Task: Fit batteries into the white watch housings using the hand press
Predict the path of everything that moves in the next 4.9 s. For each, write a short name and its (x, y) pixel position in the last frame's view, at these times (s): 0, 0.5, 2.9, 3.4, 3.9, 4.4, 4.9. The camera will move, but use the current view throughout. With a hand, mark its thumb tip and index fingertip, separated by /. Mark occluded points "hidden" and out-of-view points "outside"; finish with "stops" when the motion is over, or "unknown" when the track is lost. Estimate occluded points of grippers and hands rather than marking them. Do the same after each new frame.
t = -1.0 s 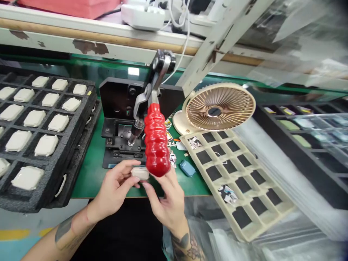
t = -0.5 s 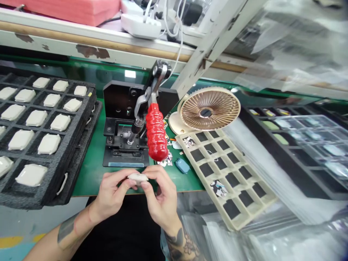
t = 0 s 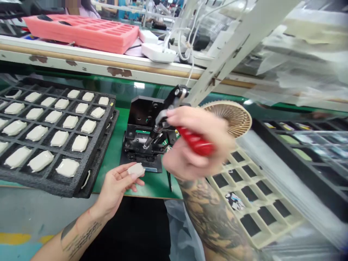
red-handled press lever: (195, 141) (182, 146) stops
black tweezers: (170, 181) (170, 181) (168, 158) (196, 185) (201, 186) (174, 180) (170, 174)
white watch housing: (136, 170) (132, 176) hidden hidden hidden hidden hidden
left hand: (140, 173)/(137, 163) (132, 182)/(133, 166) unknown
right hand: (216, 127)/(175, 98) (148, 167)/(140, 154) (167, 176)/(165, 166) (194, 194)/(188, 183) (181, 183)/(182, 176) (162, 181)/(163, 176) (164, 177)/(162, 174)

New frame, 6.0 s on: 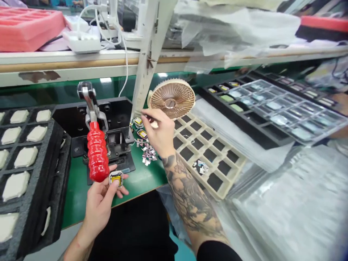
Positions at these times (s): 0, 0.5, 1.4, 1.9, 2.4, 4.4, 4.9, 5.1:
black tweezers: (150, 118) (142, 172) stops
white watch housing with yellow battery: (116, 179) (116, 181) (118, 181) (125, 185) (122, 186) (122, 181) (119, 181) (119, 179)
white watch back cover: hidden hidden hidden hidden hidden outside (118, 179) (119, 178)
left hand: (117, 177)/(116, 165) (119, 180)/(117, 171) (121, 182)/(123, 179) (130, 186)/(133, 183) (128, 184)/(128, 191) (126, 189)/(120, 171) (117, 183)/(120, 169) (118, 181)/(120, 170)
right hand: (142, 117)/(140, 114) (175, 165)/(169, 160) (149, 170)/(150, 168) (141, 173)/(141, 177) (128, 184)/(125, 181) outside (125, 185)/(116, 179) (127, 182)/(121, 169)

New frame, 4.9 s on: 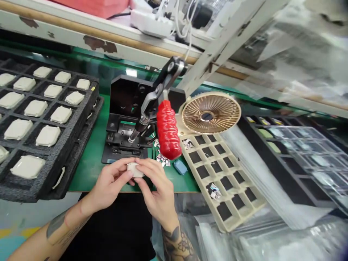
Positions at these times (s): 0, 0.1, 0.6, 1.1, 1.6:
red-handled press lever: (168, 130) (168, 130) (168, 130) (181, 143) (278, 4)
white watch housing with yellow battery: (135, 171) (136, 169) (140, 175) (138, 170) (119, 170)
white watch back cover: (135, 169) (136, 168) (140, 173) (138, 169) (119, 169)
left hand: (133, 172)/(138, 161) (134, 171)/(138, 161) (135, 178)/(142, 175) (142, 178)/(138, 165) (121, 174)/(121, 161)
right hand: (140, 177)/(136, 168) (142, 175)/(143, 161) (144, 176)/(142, 175) (178, 115)/(152, 96) (140, 158)/(131, 148)

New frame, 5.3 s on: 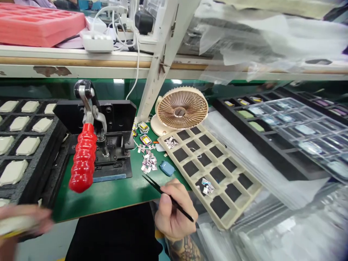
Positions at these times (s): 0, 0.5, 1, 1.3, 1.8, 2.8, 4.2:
black tweezers: (169, 198) (137, 196) (129, 183) (134, 192) (144, 186) (140, 170) (134, 182)
right hand: (158, 190)/(155, 186) (142, 191)/(139, 186) (137, 182)/(134, 178) (145, 188)/(142, 185) (156, 183)/(154, 182) (139, 178)/(134, 171) (198, 177)/(196, 173)

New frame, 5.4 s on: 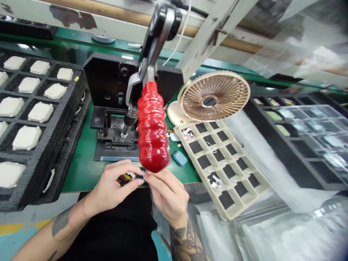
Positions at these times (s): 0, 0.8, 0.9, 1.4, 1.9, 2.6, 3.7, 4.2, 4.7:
white watch housing with yellow battery: (127, 177) (123, 175) (123, 175) (134, 173) (138, 175) (136, 173) hidden hidden (136, 167)
left hand: (142, 179)/(143, 178) (138, 174)/(140, 177) (137, 173)/(139, 175) (140, 176)/(149, 165) (143, 180)/(141, 177) (141, 175)/(140, 175) unknown
right hand: (150, 178)/(141, 178) (146, 183)/(138, 183) (150, 182)/(142, 183) (166, 175)/(166, 175) (153, 174)/(153, 172) (141, 180)/(139, 169) outside outside unknown

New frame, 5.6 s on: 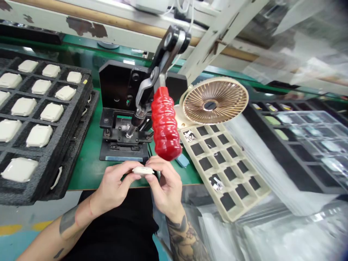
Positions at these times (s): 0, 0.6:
white watch housing with yellow battery: (143, 171) (116, 162)
white watch back cover: (143, 170) (115, 161)
left hand: (139, 173)/(145, 170) (118, 165)/(116, 153)

